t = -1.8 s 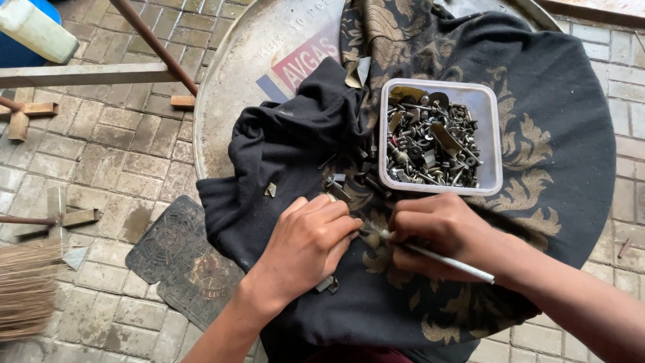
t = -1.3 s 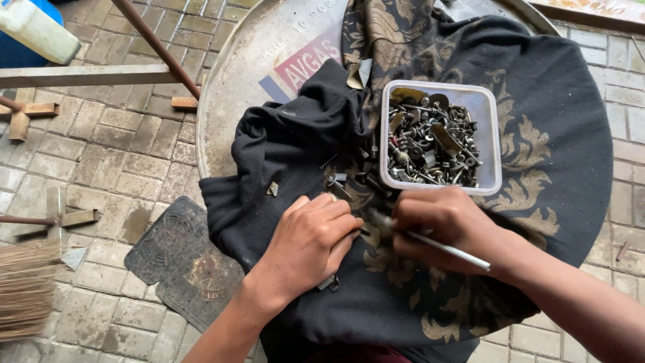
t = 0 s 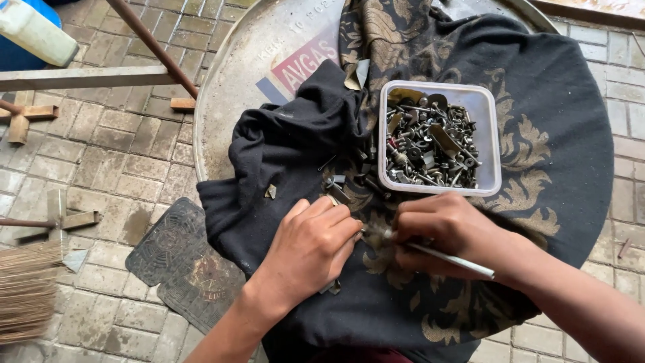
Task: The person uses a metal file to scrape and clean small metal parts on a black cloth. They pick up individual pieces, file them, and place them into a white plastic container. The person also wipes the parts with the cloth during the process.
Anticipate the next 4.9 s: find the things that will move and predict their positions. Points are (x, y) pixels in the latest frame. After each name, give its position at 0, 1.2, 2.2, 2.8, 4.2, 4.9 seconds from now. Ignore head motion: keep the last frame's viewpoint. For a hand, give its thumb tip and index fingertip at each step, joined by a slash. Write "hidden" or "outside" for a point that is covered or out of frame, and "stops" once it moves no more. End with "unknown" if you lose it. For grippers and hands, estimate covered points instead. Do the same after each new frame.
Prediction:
left hand: (354, 230)/(351, 233) (356, 234)/(346, 242) (356, 237)/(360, 233) (358, 243)/(361, 233) (360, 243)/(357, 238) (363, 241)/(360, 234)

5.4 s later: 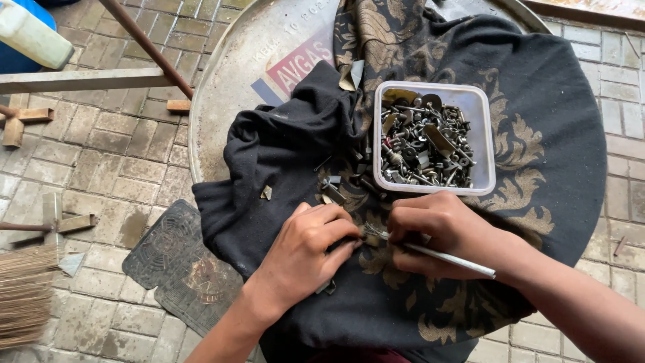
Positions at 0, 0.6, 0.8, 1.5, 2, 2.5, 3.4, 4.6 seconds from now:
left hand: (357, 241)/(358, 237) (351, 238)/(353, 237) (350, 238)/(354, 238) (354, 240)/(356, 241) (351, 240)/(360, 234) (353, 241)/(358, 218) (351, 242)/(367, 217) (354, 240)/(361, 223)
right hand: (394, 249)/(401, 244) (398, 249)/(409, 244) (399, 250)/(409, 245) (394, 254)/(401, 251) (385, 247)/(408, 242) (382, 243)/(407, 249) (393, 236)/(404, 238) (396, 244)/(403, 242)

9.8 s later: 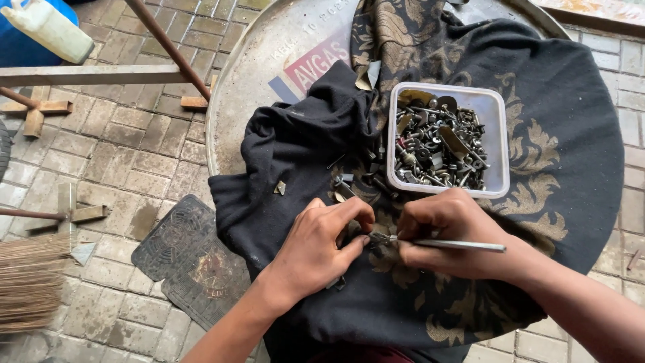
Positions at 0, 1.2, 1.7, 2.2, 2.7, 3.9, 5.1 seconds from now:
thin silver metal file tool: (440, 243) (464, 241) (455, 245) (454, 248) (452, 249) (442, 245) (447, 253)
right hand: (406, 245)/(410, 250) (424, 240)/(430, 243) (411, 248)/(434, 246) (413, 250)/(432, 248) (414, 245)/(430, 247) (394, 241)/(418, 240) (401, 254)/(420, 250)

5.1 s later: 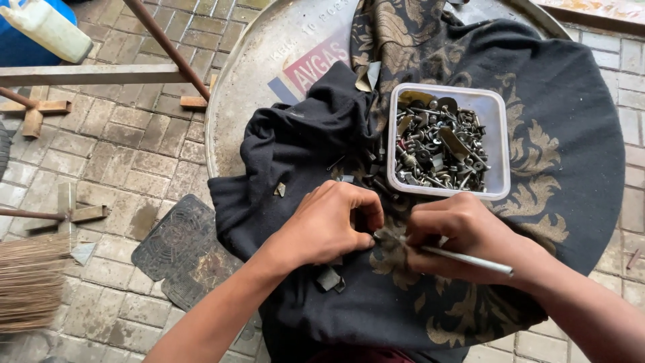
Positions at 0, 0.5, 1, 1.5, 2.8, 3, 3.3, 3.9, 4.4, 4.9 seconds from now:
thin silver metal file tool: (448, 254) (453, 249) (453, 252) (452, 252) (453, 252) (449, 256) (453, 252) (455, 255) (426, 274) (426, 274)
small metal screw: (377, 237) (379, 234) (380, 237) (382, 233) (381, 231) (380, 232) (381, 232) (381, 234) (351, 205) (340, 188)
left hand: (370, 240)/(377, 227) (373, 238)/(377, 229) (374, 235)/(380, 228) (375, 234)/(380, 226) (375, 235)/(380, 227) (376, 235)/(379, 227) (376, 234)/(379, 226) (374, 238)/(379, 228) (353, 199)/(338, 206) (343, 184)/(343, 189)
right hand: (403, 255)/(422, 251) (407, 248)/(430, 252) (411, 251)/(429, 253) (413, 252)/(428, 253) (404, 242)/(425, 242) (400, 254)/(423, 251) (404, 244)/(426, 246) (404, 236)/(423, 242) (407, 224)/(391, 206) (345, 193)/(338, 186)

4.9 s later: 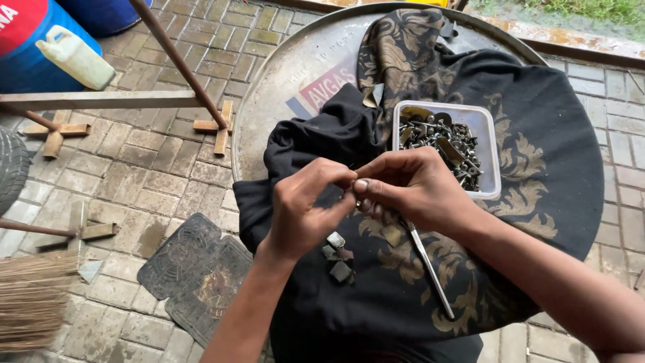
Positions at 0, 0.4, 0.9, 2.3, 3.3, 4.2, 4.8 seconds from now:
small metal screw: (354, 183) (367, 153) hidden hidden (391, 164) (396, 170) (398, 183)
crumpled plain black cloth: (317, 144) (335, 132) (353, 126) (360, 130) (360, 137) (360, 127) (348, 148)
left hand: (357, 179)/(358, 180) (340, 146)/(336, 133) (338, 147)/(371, 138) (362, 173)/(373, 146) (350, 160)/(358, 145) (383, 169)/(387, 165) (366, 187)/(364, 179)
right hand: (358, 188)/(351, 183) (373, 163)/(371, 153) (379, 152)/(378, 149) (384, 171)/(385, 167) (398, 167)/(400, 159) (395, 179)/(398, 171) (396, 200)/(406, 196)

